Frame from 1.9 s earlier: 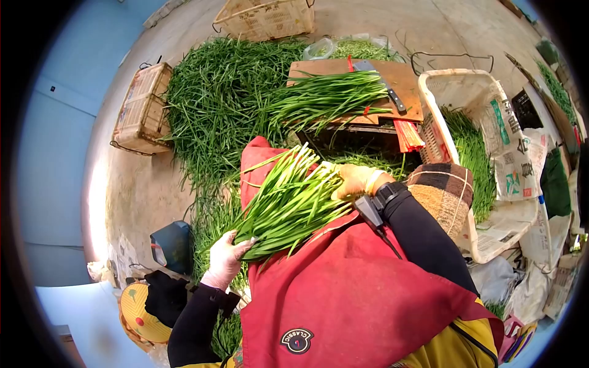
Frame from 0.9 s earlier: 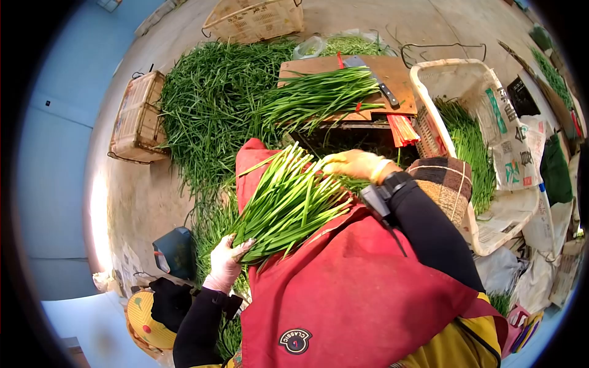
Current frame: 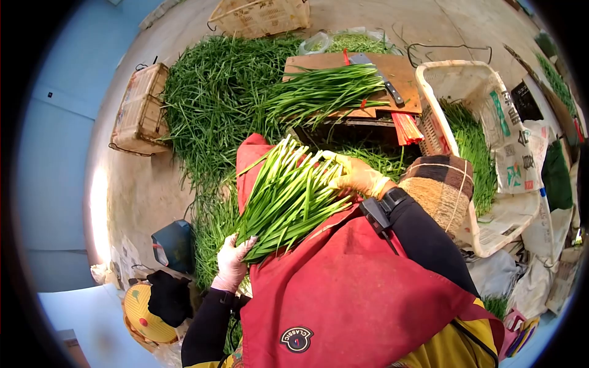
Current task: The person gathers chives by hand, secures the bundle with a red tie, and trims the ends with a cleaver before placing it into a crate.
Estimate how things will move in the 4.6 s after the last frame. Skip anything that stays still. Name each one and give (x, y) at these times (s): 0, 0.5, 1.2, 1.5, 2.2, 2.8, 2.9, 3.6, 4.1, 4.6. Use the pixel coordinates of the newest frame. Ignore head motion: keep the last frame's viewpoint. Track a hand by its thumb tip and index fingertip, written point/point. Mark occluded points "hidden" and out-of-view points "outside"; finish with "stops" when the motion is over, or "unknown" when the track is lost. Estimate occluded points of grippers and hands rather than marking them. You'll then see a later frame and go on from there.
left hand: (255, 246)/(252, 234) (259, 246)/(247, 230) (252, 240)/(247, 229) (251, 238)/(247, 228) (255, 241)/(250, 232) (252, 238)/(248, 229) (253, 237)/(250, 226) (251, 235)/(248, 225) (252, 235)/(250, 226) (255, 244)/(253, 233)
right hand: (331, 178)/(322, 155) (334, 183)/(326, 161) (319, 178)/(317, 163) (382, 147)/(380, 144) (345, 139)/(342, 143) (335, 139)/(328, 135) (319, 153)/(314, 147) (329, 158)/(326, 157) (333, 135)/(332, 135) (342, 58)/(332, 63)

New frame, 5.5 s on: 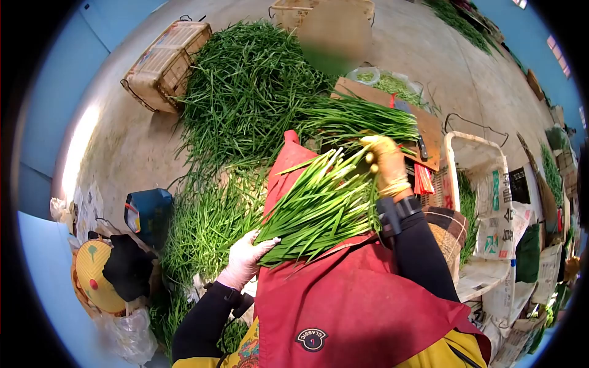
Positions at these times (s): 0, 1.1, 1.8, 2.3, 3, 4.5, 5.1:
bunch of green chives: (319, 208) (307, 216) (320, 211) (322, 212) (325, 211) (328, 204) (410, 144)
left hand: (271, 250)/(279, 237) (270, 257)/(276, 243) (275, 251)/(280, 238) (279, 251)/(279, 236) (273, 254)/(283, 241) (258, 215)/(291, 203) (359, 118)/(405, 123)
right hand: (372, 137)/(367, 140) (319, 133)/(312, 119) (377, 171)/(380, 174) (370, 164)/(370, 169) (421, 147)/(415, 144) (389, 206)/(386, 211) (410, 192)/(366, 185)

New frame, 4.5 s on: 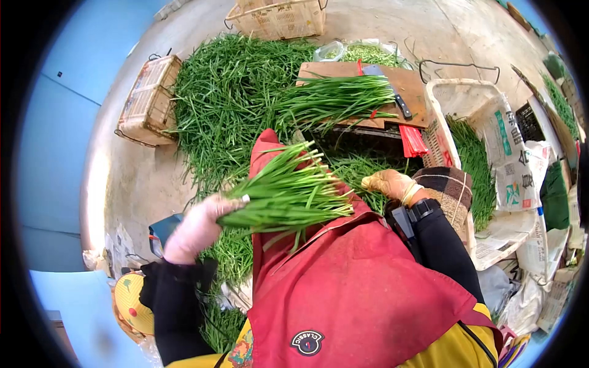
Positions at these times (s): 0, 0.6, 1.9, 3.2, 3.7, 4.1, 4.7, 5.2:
bunch of green chives: (287, 193) (318, 112) (330, 181) (375, 157) (380, 159) (378, 166) (395, 164) (374, 205)
left hand: (225, 218)/(246, 201) (235, 113)/(292, 94) (327, 182)/(318, 151) (263, 215)/(271, 217) (225, 192)/(226, 184) (281, 183)/(284, 169) (235, 168)/(233, 160) (399, 140)/(414, 146)
right hand: (366, 179)/(367, 184) (370, 160)/(328, 164) (353, 140)/(329, 137) (463, 138)/(457, 127) (474, 145)/(469, 134) (477, 146)/(471, 131) (488, 150)/(484, 137) (465, 142)/(448, 107)

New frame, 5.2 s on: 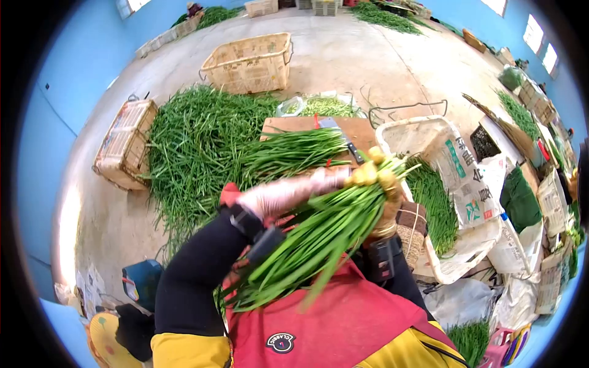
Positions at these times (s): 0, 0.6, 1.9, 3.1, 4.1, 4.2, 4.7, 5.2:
bunch of green chives: (322, 230) (288, 235) (283, 227) (292, 232) (291, 234) (290, 235) (293, 234) (294, 238)
left hand: (337, 180)/(355, 184) (257, 244)/(281, 242) (274, 259)/(281, 248) (283, 274)/(290, 254) (282, 272)/(289, 251) (284, 272)/(291, 251) (281, 274)/(287, 249) (285, 279)/(291, 250)
right hand: (389, 172)/(374, 148) (340, 194)/(310, 174) (302, 215)/(288, 210) (337, 194)/(330, 198) (321, 207)/(312, 195) (307, 222)/(307, 217) (362, 198)/(361, 193) (304, 202)/(299, 191)

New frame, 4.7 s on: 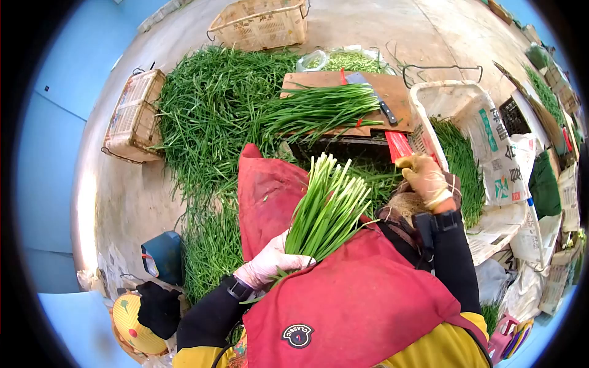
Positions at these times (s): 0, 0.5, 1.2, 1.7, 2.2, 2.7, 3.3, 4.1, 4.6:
bunch of green chives: (326, 212) (327, 217) (322, 219) (317, 213) (328, 212) (334, 214) (348, 230) (406, 194) (438, 184)
left hand: (313, 261)/(318, 228) (317, 266)/(322, 230) (314, 265)/(323, 232) (310, 262)/(316, 229) (312, 254)/(326, 239) (307, 245)/(317, 240) (394, 217)/(409, 167) (471, 201)/(459, 179) (459, 184)/(451, 172)
right hand: (402, 168)/(399, 162) (339, 174)/(333, 161) (344, 207)/(338, 204) (389, 235)/(382, 214) (357, 188)/(324, 168) (350, 188)/(327, 167) (371, 192)/(360, 168) (409, 173)/(399, 164) (423, 157)/(413, 152)

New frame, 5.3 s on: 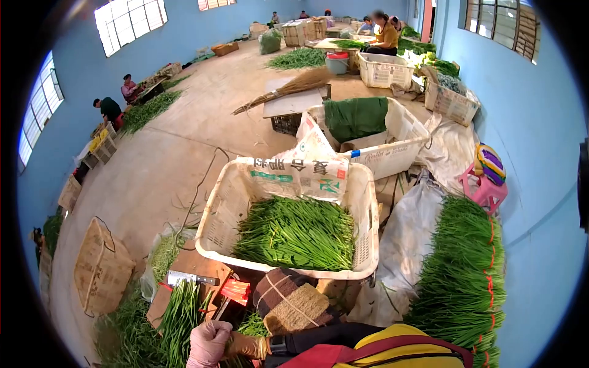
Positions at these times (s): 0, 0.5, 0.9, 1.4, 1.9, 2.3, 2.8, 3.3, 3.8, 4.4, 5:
bunch of green chives: (247, 332) (241, 346) (241, 309) outside (161, 336) (165, 310) (170, 311) (170, 313) (177, 306) (184, 295) (183, 295)
left hand: (227, 325)/(227, 327) outside/(230, 362) outside outside (173, 338)/(143, 325) (164, 314)/(147, 290) (188, 317)/(161, 291) (185, 316)/(164, 291) (192, 314)/(166, 293) (192, 310)/(169, 289) (193, 309)/(170, 290)
right hand: (215, 349)/(212, 349) (231, 311)/(228, 309) (294, 251)/(290, 243) (217, 361)/(213, 347) (191, 280)/(188, 283) (214, 313)/(213, 309) (201, 305)/(203, 304) (203, 308)/(199, 310) (192, 269)/(187, 268) (355, 256)/(356, 251) (334, 271)/(343, 265)

